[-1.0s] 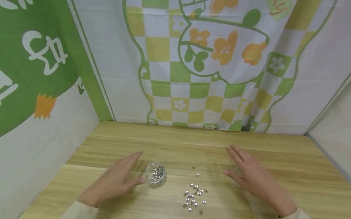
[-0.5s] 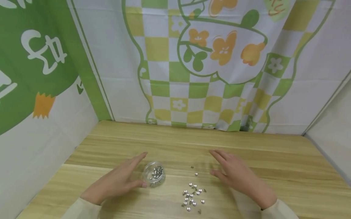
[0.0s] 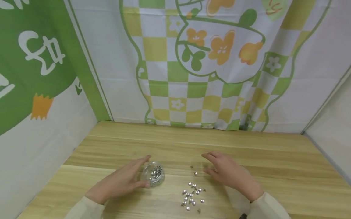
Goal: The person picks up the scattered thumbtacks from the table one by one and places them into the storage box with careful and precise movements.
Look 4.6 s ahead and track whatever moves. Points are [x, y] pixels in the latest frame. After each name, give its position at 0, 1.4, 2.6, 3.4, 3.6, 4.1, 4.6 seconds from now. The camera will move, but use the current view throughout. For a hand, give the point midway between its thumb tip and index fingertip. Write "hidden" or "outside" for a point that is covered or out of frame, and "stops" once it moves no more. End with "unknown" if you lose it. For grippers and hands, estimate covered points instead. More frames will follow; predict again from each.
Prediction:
silver thumbtack: [191, 166] [192, 168] [191, 167] [175, 160] [164, 161] [153, 164] hidden
right hand: [197, 161] [191, 166] [190, 164] [173, 160] [161, 159] [150, 163] [156, 164]

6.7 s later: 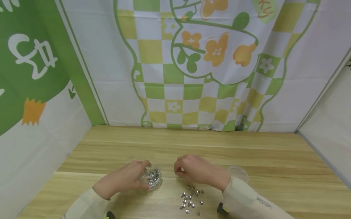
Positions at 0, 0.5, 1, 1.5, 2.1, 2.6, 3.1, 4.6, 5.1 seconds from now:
silver thumbtack: [176, 172] [151, 172] hidden hidden hidden hidden hidden hidden hidden
silver thumbtack: [202, 192] hidden hidden hidden hidden hidden [204, 190] [202, 188] [189, 180]
right hand: [172, 172] [148, 171] [144, 173] [150, 174] [179, 180] [193, 183] [198, 186] [198, 187] [185, 179]

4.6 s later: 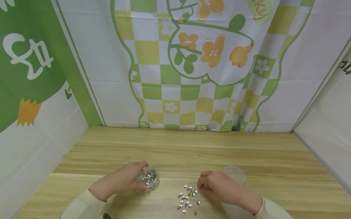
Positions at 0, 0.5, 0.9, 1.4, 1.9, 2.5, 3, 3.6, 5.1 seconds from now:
silver thumbtack: [199, 188] [186, 180] [169, 176] [157, 174] [148, 173] hidden hidden hidden hidden
right hand: [195, 187] [182, 180] [165, 176] [153, 174] [145, 174] [144, 175] [149, 175] [172, 180] [190, 190]

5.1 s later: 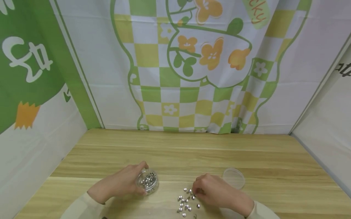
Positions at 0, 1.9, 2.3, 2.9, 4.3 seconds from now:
silver thumbtack: [195, 194] [176, 181] hidden hidden hidden
right hand: [190, 193] [172, 180] unknown

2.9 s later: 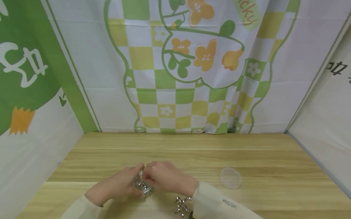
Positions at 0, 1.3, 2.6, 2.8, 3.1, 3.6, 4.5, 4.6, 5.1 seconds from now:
silver thumbtack: hidden hidden hidden hidden hidden [186, 191] [187, 191] [188, 190] [178, 184]

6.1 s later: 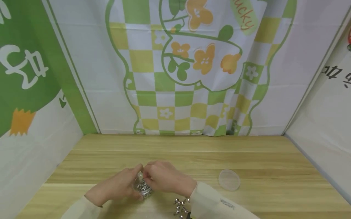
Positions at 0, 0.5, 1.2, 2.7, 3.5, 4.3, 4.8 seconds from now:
silver thumbtack: hidden hidden hidden [188, 199] [188, 200] [182, 191] [157, 184]
right hand: [143, 177] [139, 179] [145, 181] [184, 195] [185, 198] [178, 190] [154, 182]

